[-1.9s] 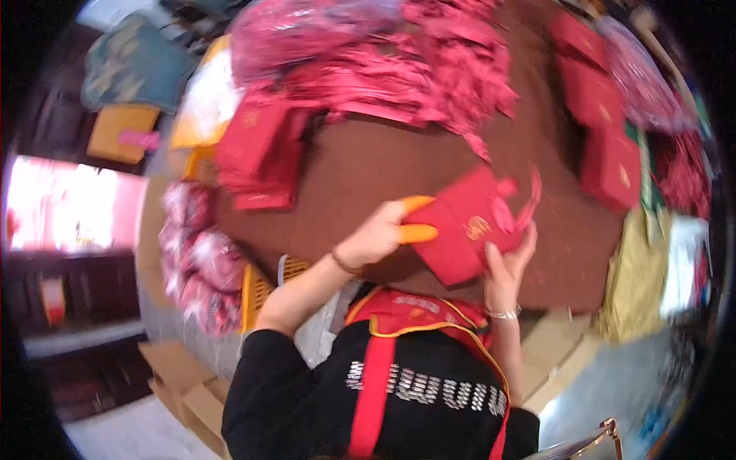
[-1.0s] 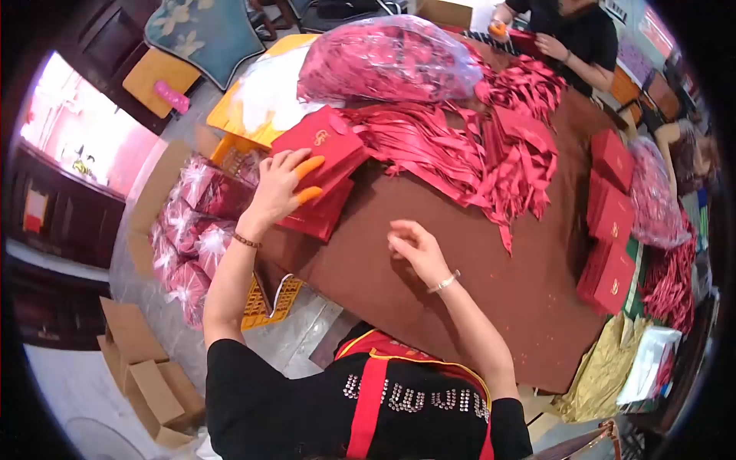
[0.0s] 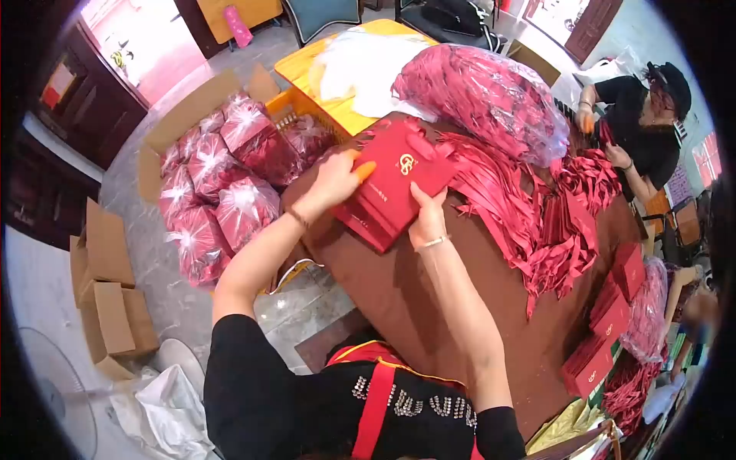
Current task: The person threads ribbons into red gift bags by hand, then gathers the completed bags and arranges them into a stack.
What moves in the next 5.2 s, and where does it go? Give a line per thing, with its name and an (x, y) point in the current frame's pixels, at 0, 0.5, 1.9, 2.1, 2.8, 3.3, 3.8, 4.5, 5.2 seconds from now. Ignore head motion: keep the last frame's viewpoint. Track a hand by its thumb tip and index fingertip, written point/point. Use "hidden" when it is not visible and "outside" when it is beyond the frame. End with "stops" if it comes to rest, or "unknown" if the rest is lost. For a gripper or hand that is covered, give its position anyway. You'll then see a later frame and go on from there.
stack of red gift bags: (385, 201) (387, 203) (430, 237) (434, 229) (417, 242) (436, 231) (420, 245) (422, 243) (414, 234)
left hand: (373, 169)/(357, 159) (387, 173)/(376, 168) (385, 250)/(396, 235) (407, 250)/(419, 216) (395, 256)/(406, 226) (403, 268)/(404, 233) (384, 266)/(395, 244) (386, 269)/(395, 244) (402, 229)/(417, 200)
right hand: (413, 183)/(440, 172) (417, 205)/(430, 187) (443, 277)/(436, 251) (507, 230)/(523, 201) (400, 220)/(411, 171) (495, 230)/(487, 216) (467, 236)/(450, 225) (469, 266)/(473, 231) (399, 275)/(413, 228)

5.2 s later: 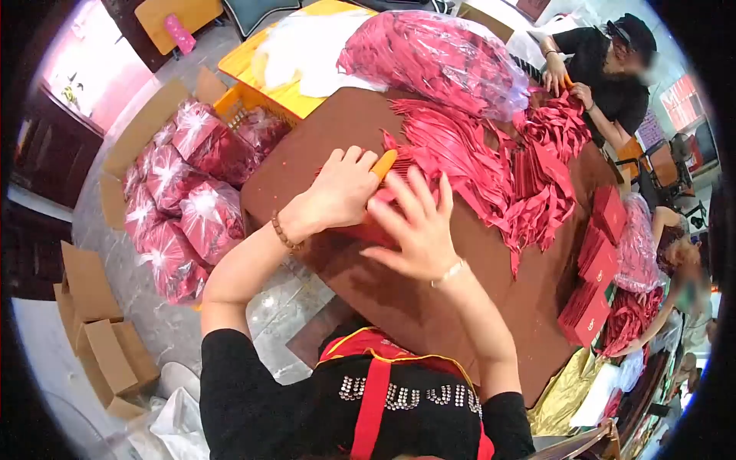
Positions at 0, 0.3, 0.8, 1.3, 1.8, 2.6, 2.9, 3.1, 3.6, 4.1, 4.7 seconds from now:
stack of red gift bags: (377, 207) (368, 212) (378, 208) (382, 214) (388, 212) (360, 211) (348, 207) (361, 206) (374, 204) stops
left hand: (365, 204)/(375, 172) (369, 224)/(380, 162) (370, 229)/(379, 154) (372, 231)/(379, 169) (374, 232)/(387, 161) (363, 223)/(379, 147) (271, 142)/(286, 121) (303, 144)/(340, 131) (325, 145)/(343, 132) (342, 143)/(353, 128) (339, 130)/(345, 117)
right hand: (368, 252)/(373, 200) (396, 203)/(393, 184) (451, 184)/(455, 177) (395, 179)/(389, 157) (448, 210)/(456, 189) (373, 240)/(391, 163) (371, 240)/(383, 165) (377, 234)/(415, 149) (386, 239)/(441, 159) (388, 243)/(418, 166) (390, 240)/(410, 181)

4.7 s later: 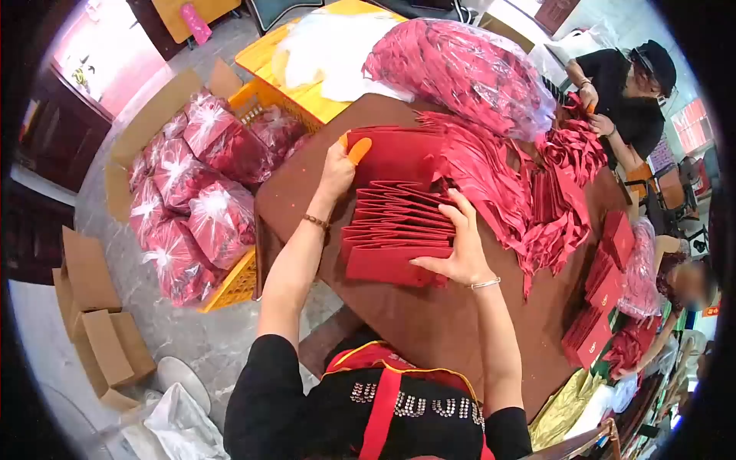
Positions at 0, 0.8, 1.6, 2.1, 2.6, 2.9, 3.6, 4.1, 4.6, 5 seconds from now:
stack of red gift bags: (398, 221) (403, 219) (401, 232) (400, 229) (417, 229) (421, 231) (416, 214) (429, 220) (376, 131) (378, 116)
left hand: (369, 142)/(375, 129) (386, 174)/(396, 149) (364, 209)/(385, 160) (308, 199)/(344, 152) (391, 274)/(376, 174) (404, 252)/(387, 177) (404, 243)/(421, 153) (403, 226)/(424, 186) (363, 122)/(360, 120) (361, 102)/(360, 106)
right hand: (415, 262)/(441, 205) (415, 259)/(443, 198) (415, 256)/(445, 206) (414, 255)/(445, 209) (423, 272)/(474, 195) (431, 261)/(477, 188) (428, 242)/(453, 183) (427, 237)/(455, 185) (433, 266)/(441, 244) (429, 233)/(429, 215)

